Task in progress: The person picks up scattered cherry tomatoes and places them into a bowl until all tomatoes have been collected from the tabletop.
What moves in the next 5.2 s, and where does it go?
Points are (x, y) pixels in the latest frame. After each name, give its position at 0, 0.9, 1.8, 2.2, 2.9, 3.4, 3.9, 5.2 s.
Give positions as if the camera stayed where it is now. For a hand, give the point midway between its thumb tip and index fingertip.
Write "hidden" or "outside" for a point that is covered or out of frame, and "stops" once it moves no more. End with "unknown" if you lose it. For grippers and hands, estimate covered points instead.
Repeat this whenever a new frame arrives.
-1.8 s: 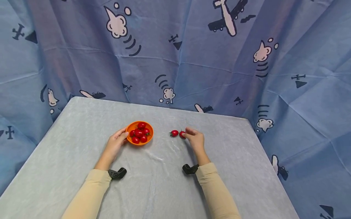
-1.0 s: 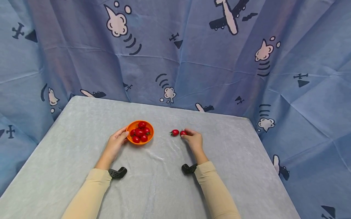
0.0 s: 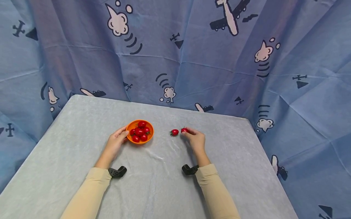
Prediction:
red cherry tomato: (184, 131) (174, 128) (160, 128) (152, 128) (143, 132) (140, 135) (138, 135) (137, 138)
right hand: (190, 130) (179, 127) (165, 126) (158, 127) (148, 130) (145, 133) (143, 134) (141, 138)

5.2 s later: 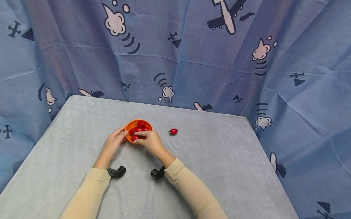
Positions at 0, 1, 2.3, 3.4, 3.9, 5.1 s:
right hand: (140, 137) (148, 133) (179, 127) (179, 129) (178, 131) (177, 131)

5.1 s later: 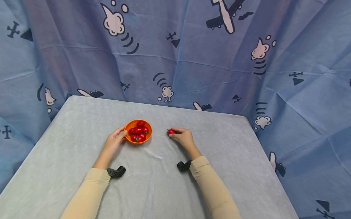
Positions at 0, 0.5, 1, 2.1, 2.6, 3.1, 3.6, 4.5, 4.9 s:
red cherry tomato: (171, 132) (166, 131) (162, 128) (149, 129) (146, 130) (144, 131) stops
right hand: (176, 131) (171, 130) (167, 128) (153, 128) (150, 129) (148, 130) stops

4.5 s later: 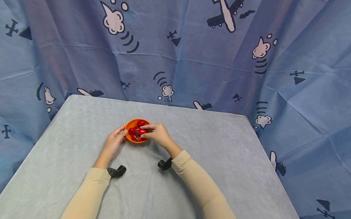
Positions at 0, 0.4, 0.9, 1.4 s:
right hand: (147, 132) (147, 131) (149, 131) (165, 125)

